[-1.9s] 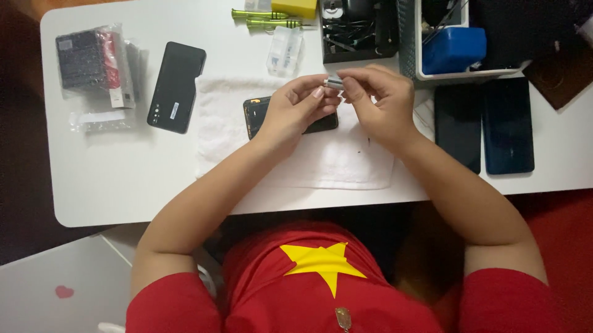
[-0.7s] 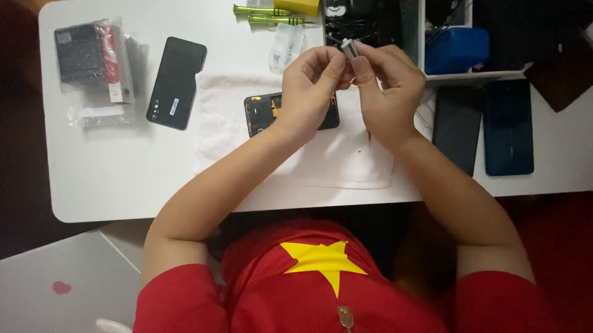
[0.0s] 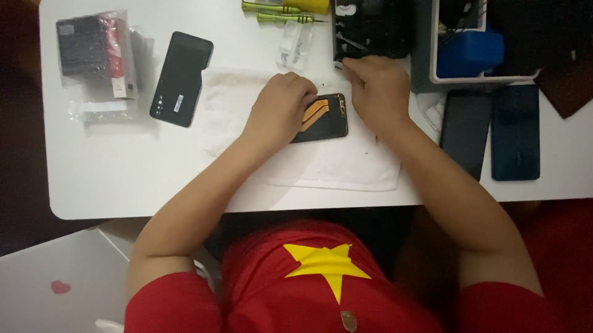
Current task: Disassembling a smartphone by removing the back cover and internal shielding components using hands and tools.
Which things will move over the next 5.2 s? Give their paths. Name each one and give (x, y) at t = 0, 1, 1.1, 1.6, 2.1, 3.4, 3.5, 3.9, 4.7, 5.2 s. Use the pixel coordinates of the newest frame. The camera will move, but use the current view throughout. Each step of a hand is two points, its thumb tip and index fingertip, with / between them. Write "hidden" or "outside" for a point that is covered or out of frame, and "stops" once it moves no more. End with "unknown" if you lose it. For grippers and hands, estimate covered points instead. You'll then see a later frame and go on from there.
small silver metal cylinder: (338, 65) (325, 86) (322, 88) (325, 88) (330, 91) (346, 79) (344, 80) (342, 80) (351, 73) (346, 71)
small clear plastic box: (295, 45) (295, 45) (295, 45) (295, 45) (295, 45) (309, 43) (309, 43) (307, 42) (295, 39) (295, 39)
left hand: (310, 92)/(311, 99) (329, 98)/(321, 85) (333, 103)/(326, 91) (324, 92)/(322, 93) (325, 95)/(330, 99) (316, 49)/(310, 50) (308, 46)/(303, 46) (294, 41)/(291, 44) (329, 62)/(330, 62) (348, 79)/(345, 80)
right hand: (352, 70)/(342, 62) (338, 84)/(334, 78) (331, 89)/(329, 82) (332, 94)/(326, 83) (341, 91)/(331, 81) (356, 79)/(346, 71) (354, 79)/(343, 72) (353, 81)/(341, 75) (361, 72)/(351, 64) (357, 75)/(349, 64)

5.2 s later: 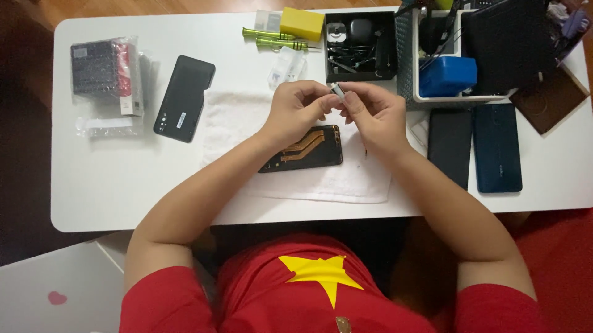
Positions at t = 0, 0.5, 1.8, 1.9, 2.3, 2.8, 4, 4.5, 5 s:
small silver metal cylinder: (337, 91) (343, 89) (363, 78) (360, 79) (304, 135) (338, 95) (366, 73) (369, 73) (391, 64)
left hand: (339, 97)/(337, 99) (330, 82)/(330, 81) (295, 72)/(294, 69) (299, 72)/(298, 68) (296, 69)/(297, 64) (335, 108)/(333, 104) (293, 72)/(297, 66) (299, 77)/(300, 70) (342, 112)/(344, 96)
right hand: (347, 94)/(340, 84) (350, 91)/(345, 80) (373, 80)/(365, 71) (369, 81)/(361, 73) (312, 134)/(308, 130) (342, 97)/(341, 88) (370, 78)/(368, 70) (377, 79)/(373, 71) (390, 68)/(387, 55)

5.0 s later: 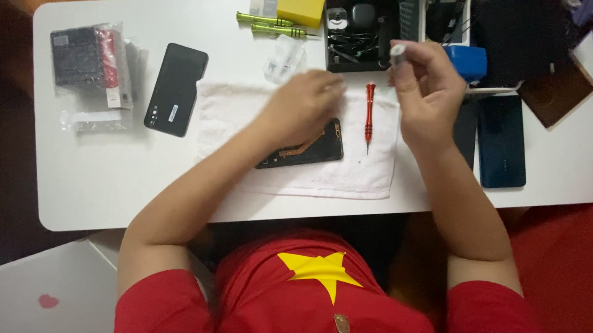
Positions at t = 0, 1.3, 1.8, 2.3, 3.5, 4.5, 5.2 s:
small silver metal cylinder: (397, 56) (345, 86) stops
opened black smartphone with orange flex cables: (302, 148) (305, 135) (313, 124) (317, 128) (308, 128) (318, 137) (312, 130)
left hand: (343, 106)/(345, 89) (303, 164)/(293, 121) (302, 103)/(329, 134) (318, 127)/(330, 105) (320, 158)/(308, 86) (339, 164)/(308, 82) (318, 129)/(299, 76)
right hand: (397, 60)/(393, 46) (339, 160)/(320, 111) (341, 114)/(342, 66) (339, 104)/(339, 73) (361, 112)/(360, 88) (343, 137)/(335, 109) (322, 163)/(324, 93)

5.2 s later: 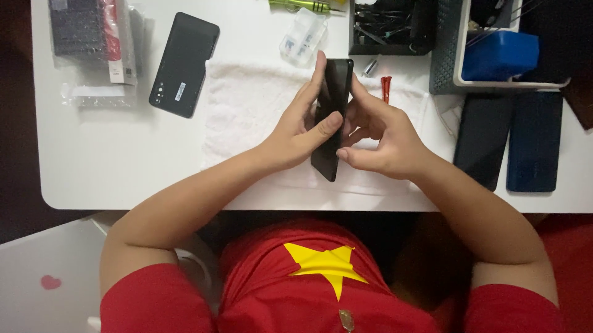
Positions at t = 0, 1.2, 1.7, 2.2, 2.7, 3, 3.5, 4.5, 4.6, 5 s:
opened black smartphone with orange flex cables: (332, 116) (326, 115) (313, 105) (312, 102) stops
long metal tweezers: hidden hidden hidden hidden (563, 41) (473, 107) (406, 117) (423, 112) (423, 112) (419, 114)
left hand: (338, 116)/(321, 54) (345, 124)/(326, 56) (335, 112)/(303, 47) (336, 109)/(299, 44) (335, 107)/(300, 44) (334, 105)/(298, 44) stops
right hand: (339, 153)/(347, 75) (335, 168)/(339, 78) (374, 115)/(402, 127) (441, 55)/(439, 78) outside (515, 65)/(495, 39) (395, 119)/(381, 104) (388, 135)/(355, 130) (386, 135)/(353, 132) (378, 135)/(350, 133)

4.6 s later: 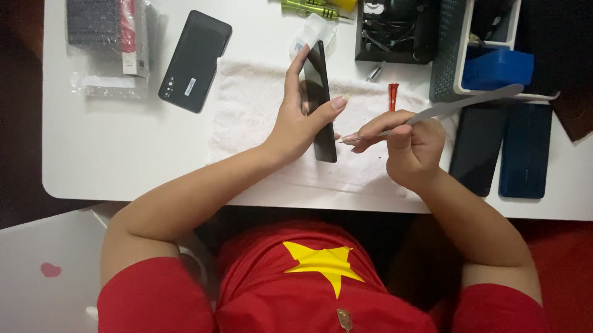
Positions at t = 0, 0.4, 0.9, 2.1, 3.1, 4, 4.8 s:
long metal tweezers: (431, 114) (426, 115) (428, 120) (423, 141) (424, 144) (426, 147) (425, 150)
left hand: (341, 100)/(307, 47) (343, 102)/(311, 47) (344, 102)/(311, 47) (349, 110)/(305, 47) stops
right hand: (395, 133)/(362, 131) (388, 134)/(358, 132) (391, 143)/(359, 134) (365, 163)/(364, 143) (369, 163)/(367, 145) (369, 166)/(365, 146) (366, 169)/(363, 146)

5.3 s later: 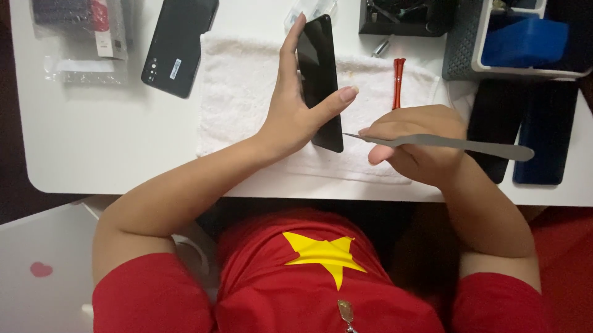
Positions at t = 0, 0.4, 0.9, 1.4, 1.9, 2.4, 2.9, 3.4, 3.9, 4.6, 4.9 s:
opened black smartphone with orange flex cables: (320, 82) (320, 82) (320, 83) (316, 78) (304, 65) (307, 71) stops
long metal tweezers: (438, 142) (435, 139) (424, 146) (439, 96) (452, 77) (445, 97) (440, 101) (438, 102) (426, 123) (368, 89) (348, 105)
left hand: (352, 90)/(302, 18) (351, 90)/(303, 17) (349, 91)/(303, 19) (347, 85)/(292, 20) (336, 68)/(275, 12) (336, 73)/(282, 11) (336, 75)/(283, 14) (338, 76)/(286, 16) (339, 75)/(288, 15) (339, 75)/(281, 14) (340, 78)/(283, 16)
right hand: (374, 157)/(364, 132) (369, 158)/(364, 132) (360, 154)/(353, 133) (382, 121)/(365, 116) (403, 94)/(379, 100) (387, 115)/(366, 112) (382, 121)/(362, 113) (378, 124)/(361, 112) (356, 135)/(350, 122) (372, 114)/(404, 140) (349, 131)/(357, 127)

